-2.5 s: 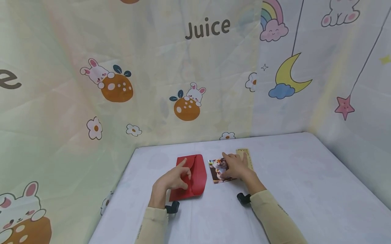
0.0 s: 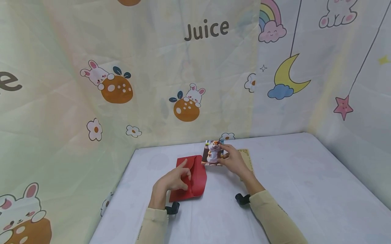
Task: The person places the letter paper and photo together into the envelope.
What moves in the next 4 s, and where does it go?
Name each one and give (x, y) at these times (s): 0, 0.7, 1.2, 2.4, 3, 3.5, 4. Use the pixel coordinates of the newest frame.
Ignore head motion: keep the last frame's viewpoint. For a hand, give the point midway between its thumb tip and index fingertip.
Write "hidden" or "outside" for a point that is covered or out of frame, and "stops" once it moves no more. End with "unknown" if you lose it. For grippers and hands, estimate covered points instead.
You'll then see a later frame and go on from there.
colorful cat photo: (213, 153) (209, 160) (205, 167) (198, 171) (196, 173) (195, 174) (194, 176)
right hand: (220, 153) (214, 161) (211, 167) (205, 170) (201, 174) (200, 176) (198, 181)

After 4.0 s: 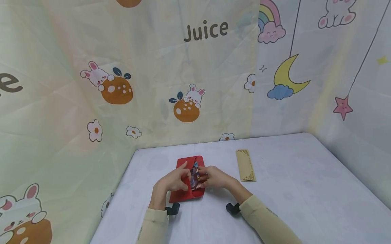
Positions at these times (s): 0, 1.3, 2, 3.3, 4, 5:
right hand: (198, 182) (196, 189) (209, 168) (226, 160) (232, 159) (238, 162)

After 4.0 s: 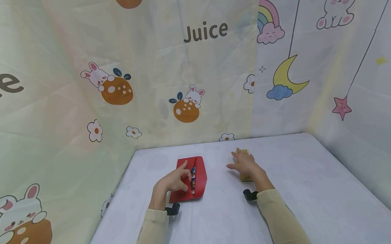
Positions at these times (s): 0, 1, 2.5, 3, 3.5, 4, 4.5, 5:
folded tan letter paper: (245, 165) (243, 166) (236, 166) (235, 164) (230, 162) (226, 160) (219, 160) (213, 163)
right hand: (231, 159) (238, 162) (236, 162) (234, 158) (230, 156) (227, 154) (222, 156) (216, 158)

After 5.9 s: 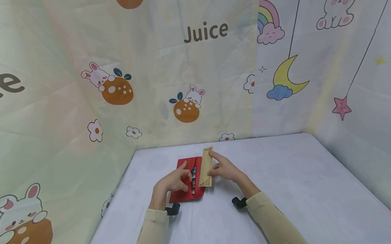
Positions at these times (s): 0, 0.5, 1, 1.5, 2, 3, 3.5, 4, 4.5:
folded tan letter paper: (206, 167) (203, 169) (200, 173) (199, 176) (197, 178) (196, 178) (194, 179) stops
right hand: (209, 163) (206, 166) (203, 170) (202, 173) (200, 177) (198, 178) (196, 181) (194, 181) (193, 186)

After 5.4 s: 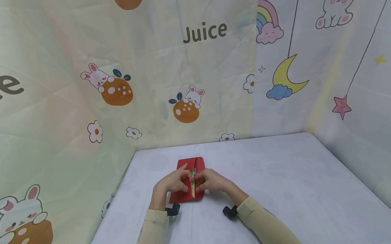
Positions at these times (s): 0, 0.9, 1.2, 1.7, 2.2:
right hand: (195, 187) (196, 189) (196, 189) (197, 185) (203, 176)

